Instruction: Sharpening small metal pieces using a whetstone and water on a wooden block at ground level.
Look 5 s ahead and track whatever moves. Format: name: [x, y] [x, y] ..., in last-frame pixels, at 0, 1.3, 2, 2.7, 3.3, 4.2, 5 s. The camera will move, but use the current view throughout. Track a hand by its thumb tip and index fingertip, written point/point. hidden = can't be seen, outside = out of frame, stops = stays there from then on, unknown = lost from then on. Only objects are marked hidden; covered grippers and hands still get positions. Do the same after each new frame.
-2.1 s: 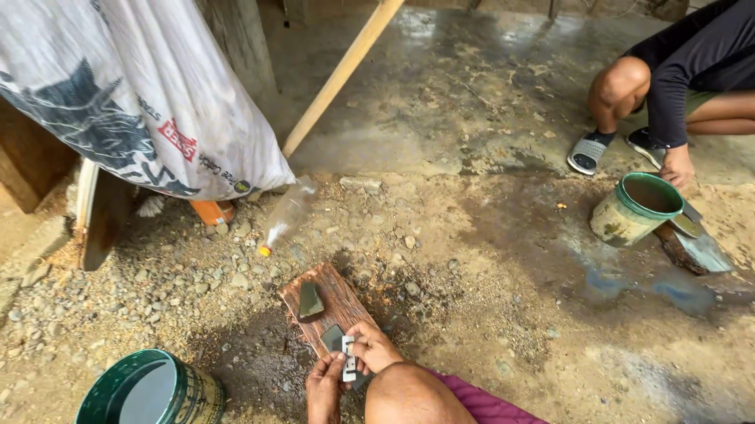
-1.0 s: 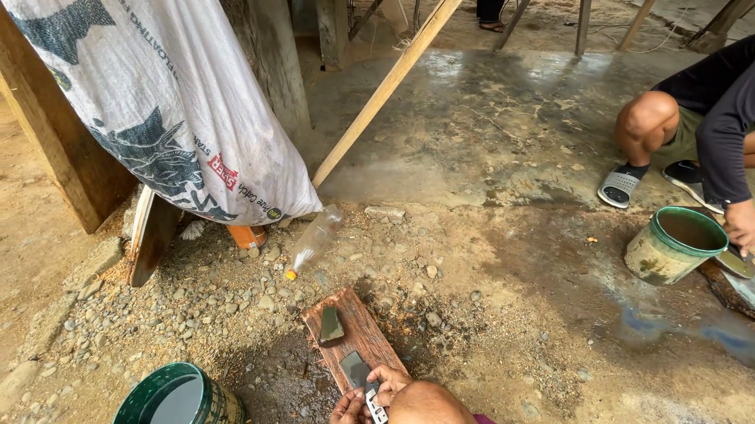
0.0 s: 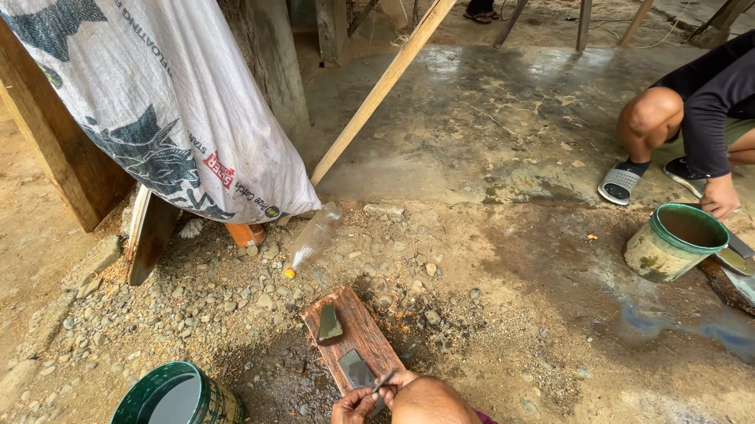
left hand: [375, 395]/[377, 389] [361, 389]/[347, 371] [364, 391]/[353, 371] [363, 394]/[348, 374] [362, 392]/[347, 375] [363, 390]/[353, 383] [362, 383]/[359, 380]
right hand: [378, 397]/[369, 405] [415, 416]/[413, 406] [442, 367]/[440, 362] [385, 398]/[385, 395] [380, 399]/[380, 398] [379, 403]/[378, 401] [381, 378]/[375, 382]

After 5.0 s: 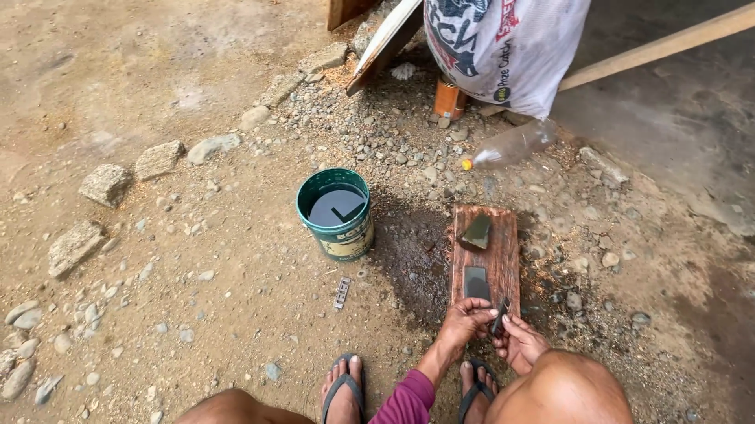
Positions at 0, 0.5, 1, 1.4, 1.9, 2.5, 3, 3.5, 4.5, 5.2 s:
small slotted metal blade: [500, 316] [497, 318] [489, 322] [492, 314] [513, 311] [537, 357] [538, 347] [552, 340] [528, 316] [495, 302]
dark green whetstone: [477, 232] [477, 232] [477, 232] [477, 232] [477, 232] [477, 232] [474, 241] [502, 288] [508, 295] [508, 295]
left hand: [493, 311]/[490, 306] [494, 306]/[490, 303] [488, 304]/[484, 302] [488, 306]/[484, 304] [486, 315]/[481, 311] [470, 299]/[460, 270] [483, 259]/[465, 222] [492, 273]/[476, 252] [334, 204]/[333, 213] [499, 280]/[507, 279]
right hand: [504, 319]/[496, 317] [503, 321]/[494, 318] [497, 326]/[491, 325] [502, 320]/[494, 319] [519, 318]/[512, 317] [541, 362]/[537, 358] [539, 353]/[536, 347] [550, 344]/[554, 333] [533, 307]/[525, 302] [498, 288]/[489, 285]

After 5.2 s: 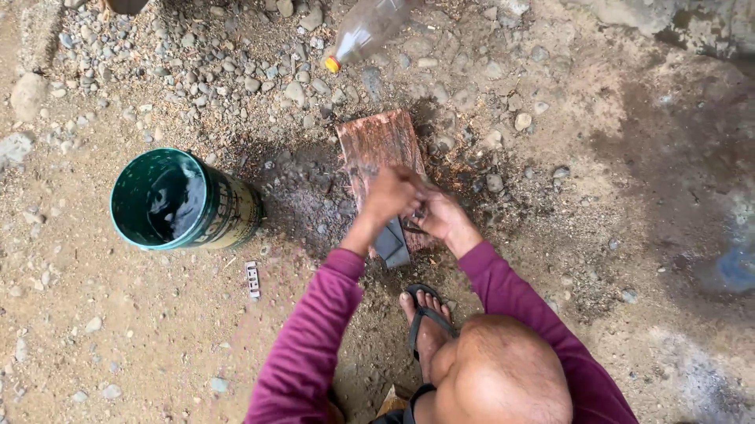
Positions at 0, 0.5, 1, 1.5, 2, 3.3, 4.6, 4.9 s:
small slotted metal blade: [419, 203] [424, 197] [432, 203] [432, 214] [434, 197] [429, 188] [430, 194] [428, 208]
left hand: [411, 184]/[421, 177] [412, 201]/[417, 193] [427, 233]/[406, 193] [421, 225]/[412, 198] [425, 223]/[416, 199] [418, 218]/[410, 193] [417, 223]/[409, 199] [416, 225]/[408, 202]
right hand: [417, 185]/[406, 186] [430, 209]/[425, 201] [432, 214]/[433, 188] [436, 211]/[431, 186] [442, 209]/[433, 183] [434, 199]/[429, 175] [435, 214]/[427, 188] [437, 216]/[427, 193]

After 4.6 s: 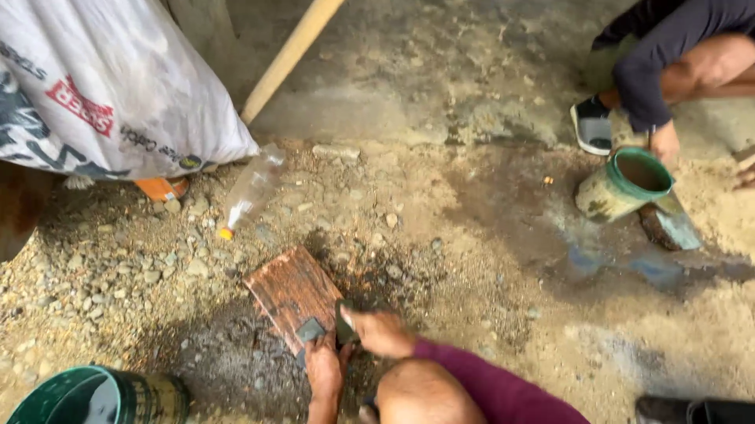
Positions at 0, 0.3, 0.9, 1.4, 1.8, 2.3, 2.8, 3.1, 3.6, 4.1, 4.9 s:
small slotted metal blade: [348, 318] [351, 330] [353, 314] [360, 323] [354, 308] [344, 297] [345, 304] [353, 320] [340, 300] [346, 317] [349, 321]
right hand: [360, 333]/[343, 314] [361, 334]/[345, 318] [362, 325]/[349, 311] [367, 323]/[352, 308] [362, 315]/[346, 300] [353, 307]/[344, 290] [353, 316]/[344, 297] [368, 316]/[352, 305] [356, 312]/[347, 308] [360, 322]/[350, 322] [358, 317]/[353, 323]

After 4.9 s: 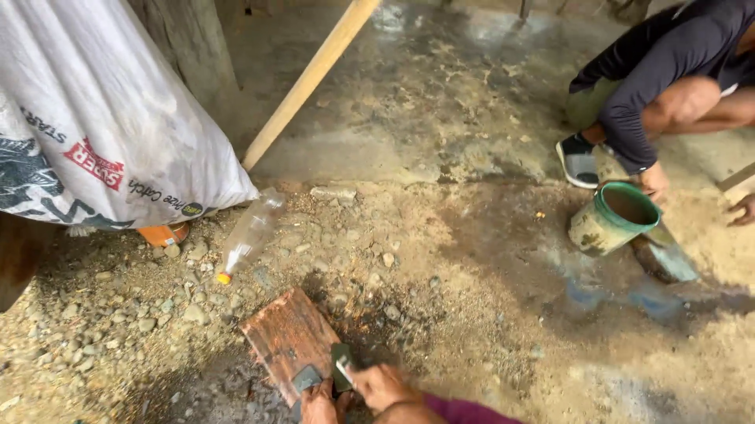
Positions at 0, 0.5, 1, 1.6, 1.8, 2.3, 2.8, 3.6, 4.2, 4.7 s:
small slotted metal blade: [346, 371] [343, 354] [337, 350] [346, 365] [343, 367] [347, 381] [340, 351] [342, 364] [347, 359] [364, 367]
left hand: [345, 397]/[329, 376] [350, 400]/[333, 377] [352, 401]/[334, 381] [352, 402]/[335, 381] [349, 405]/[331, 383] [351, 405]/[334, 382] [354, 408]/[336, 391] [353, 406]/[335, 389] [354, 405]/[337, 391] [346, 381]/[340, 364]
right hand: [355, 366]/[350, 373] [358, 368]/[353, 372] [354, 361]/[351, 367] [360, 370]/[353, 371] [356, 374]/[354, 382] [366, 377]/[356, 380] [356, 361]/[350, 366] [361, 377]/[356, 379] [359, 368]/[356, 372] [371, 351]/[363, 356]

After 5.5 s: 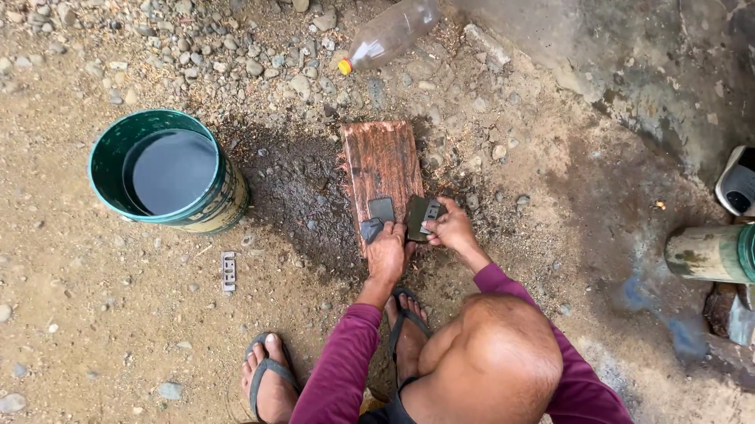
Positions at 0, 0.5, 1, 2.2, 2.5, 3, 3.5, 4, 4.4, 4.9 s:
small slotted metal blade: [432, 216] [435, 219] [433, 204] [434, 203] [427, 221] [423, 225] [420, 228] [421, 216] [415, 233] [417, 221]
right hand: [427, 224]/[440, 198] [428, 224]/[443, 202] [424, 215]/[439, 196] [427, 204]/[443, 187] [426, 223]/[434, 207] [423, 222]/[429, 205] [417, 228]/[424, 211] [419, 221]/[425, 205] [414, 226]/[420, 208] [418, 222]/[424, 205]

